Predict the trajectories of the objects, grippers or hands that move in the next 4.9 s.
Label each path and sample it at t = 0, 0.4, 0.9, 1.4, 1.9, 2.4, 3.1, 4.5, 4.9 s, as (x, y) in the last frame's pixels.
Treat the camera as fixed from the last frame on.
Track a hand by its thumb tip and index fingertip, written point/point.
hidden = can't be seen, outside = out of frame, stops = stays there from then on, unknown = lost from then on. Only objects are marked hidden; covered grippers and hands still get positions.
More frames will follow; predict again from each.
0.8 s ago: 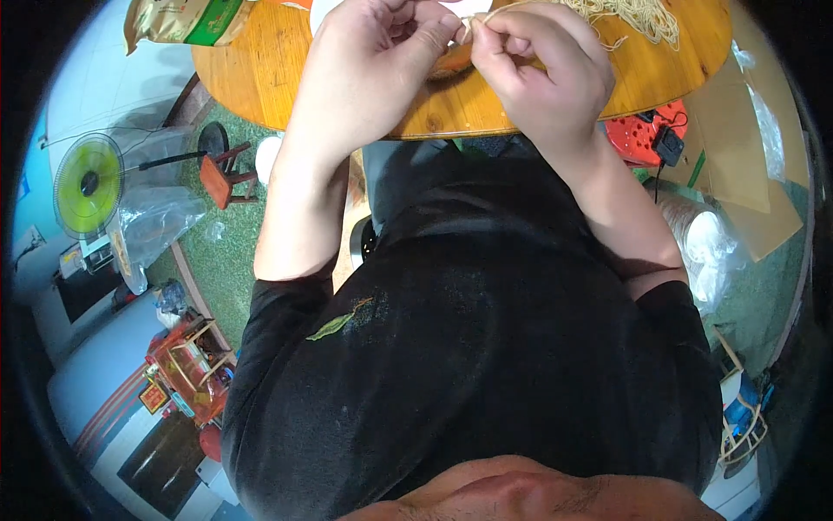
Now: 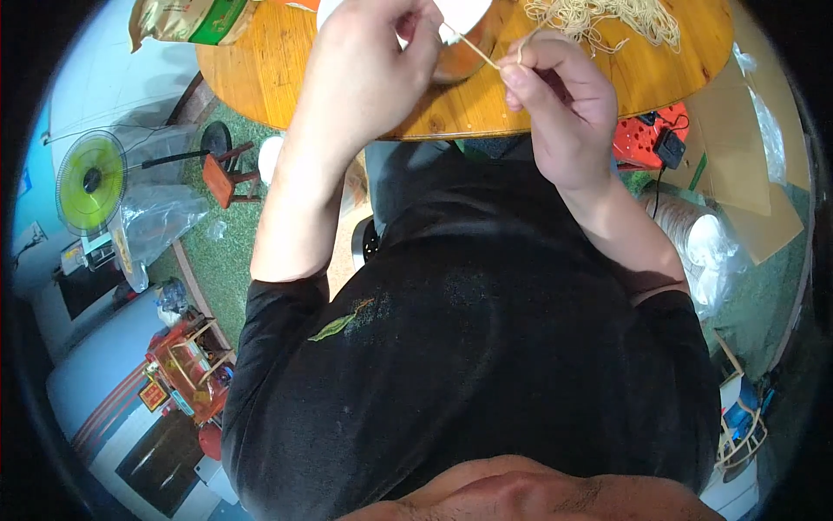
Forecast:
white paper plate: (406, 7) (410, 4) (410, 4) (354, 45) (330, 36) (315, 48) (314, 44) (358, 19) (355, 9)
piece of beige string: (484, 56) (492, 48) (484, 76) (505, 61) (435, 29) outside (396, 31) (434, 47) (460, 37)
left hand: (440, 18)/(435, 19) (448, 31)/(453, 11) (445, 65)/(447, 48) (295, 109)/(298, 105) (367, 100)/(328, 78) (358, 114)/(343, 78) (339, 102)/(347, 68) (422, 87)/(396, 78) (448, 99)/(402, 55)
right hand: (512, 72)/(511, 68) (520, 55)/(525, 55) (512, 107)/(515, 93) (634, 70)/(634, 59) outside outside (448, 24)/(423, 20) (462, 30)/(455, 30) (498, 33)/(487, 30)

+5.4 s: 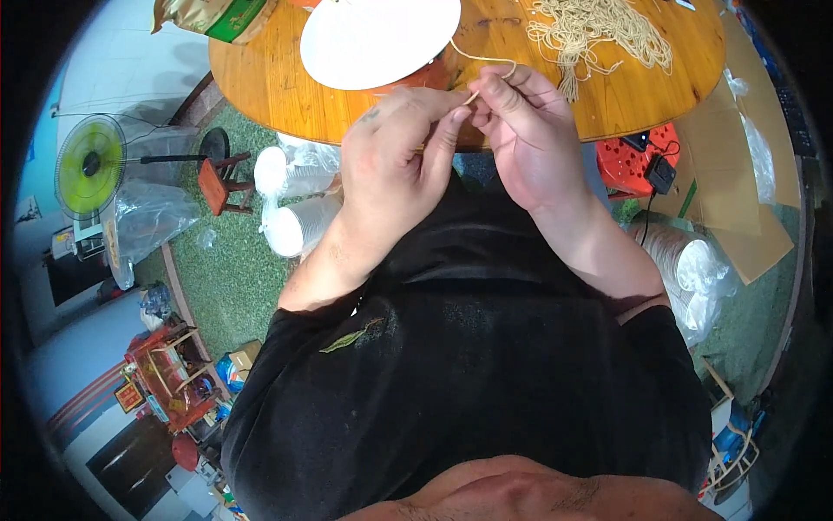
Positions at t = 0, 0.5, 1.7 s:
white paper plate: (380, 31) (380, 31) (411, 55)
piece of beige string: (484, 60) (467, 76) (440, 67)
left hand: (464, 115)/(458, 106) (453, 123)/(450, 123) (412, 60)/(431, 48)
right hand: (496, 80)/(490, 73) (470, 121)/(471, 109) (449, 76)/(464, 70)

